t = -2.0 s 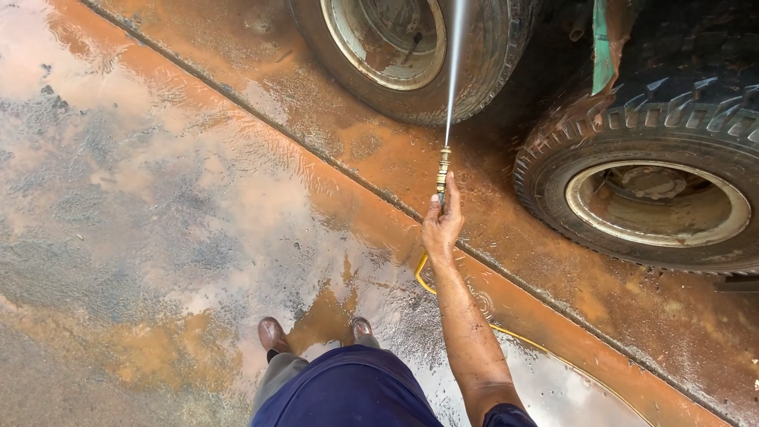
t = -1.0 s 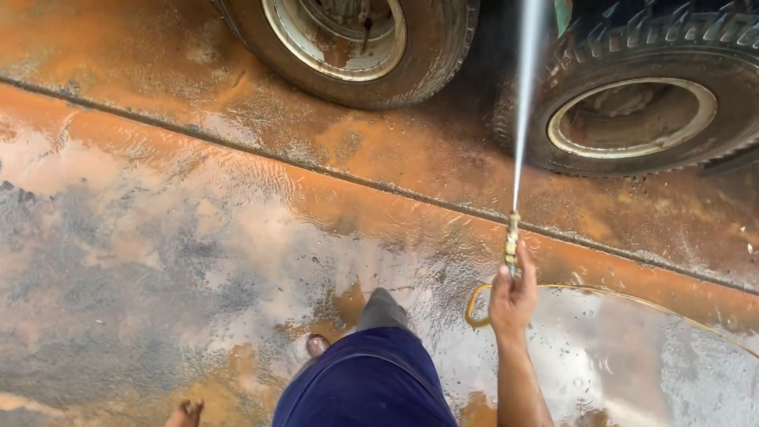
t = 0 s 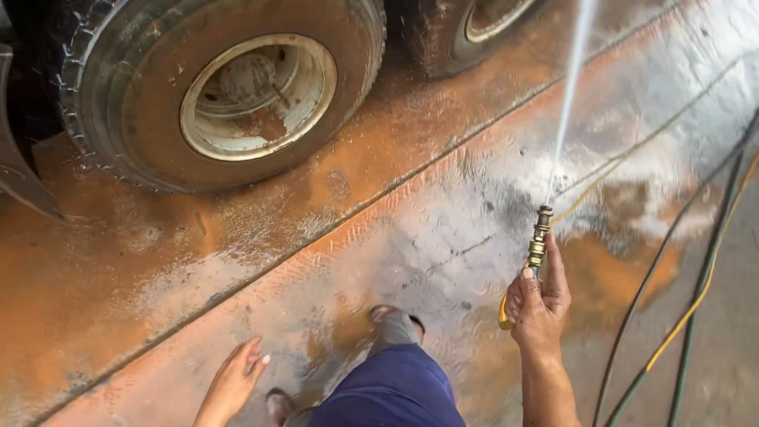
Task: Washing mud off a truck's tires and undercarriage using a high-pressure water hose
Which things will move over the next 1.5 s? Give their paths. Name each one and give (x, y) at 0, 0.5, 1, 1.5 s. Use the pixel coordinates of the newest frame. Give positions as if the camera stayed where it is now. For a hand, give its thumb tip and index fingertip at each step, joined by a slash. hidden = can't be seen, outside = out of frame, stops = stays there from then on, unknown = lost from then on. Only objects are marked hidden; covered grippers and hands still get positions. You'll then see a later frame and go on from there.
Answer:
yellow pressure hose with brass nozzle: (538, 243) outside outside outside
left hand: (268, 353)/(264, 334) outside outside outside
right hand: (528, 269)/(555, 236) outside outside outside

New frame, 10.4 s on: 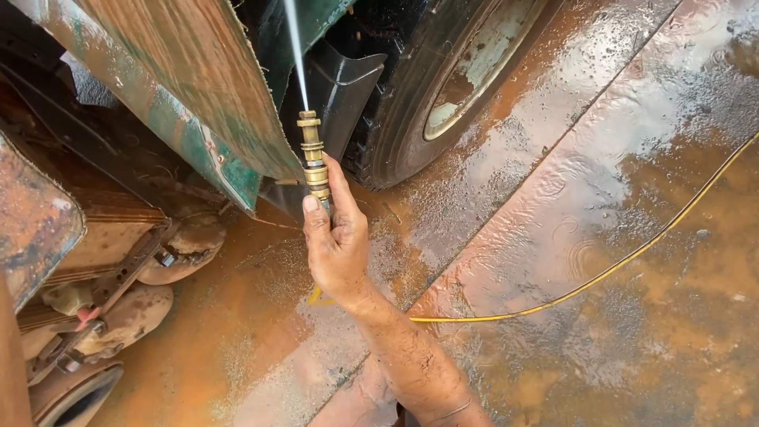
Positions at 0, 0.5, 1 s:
yellow pressure hose with brass nozzle: (314, 164) (324, 125) outside
right hand: (312, 200)/(325, 156) (331, 159)/(336, 117) outside

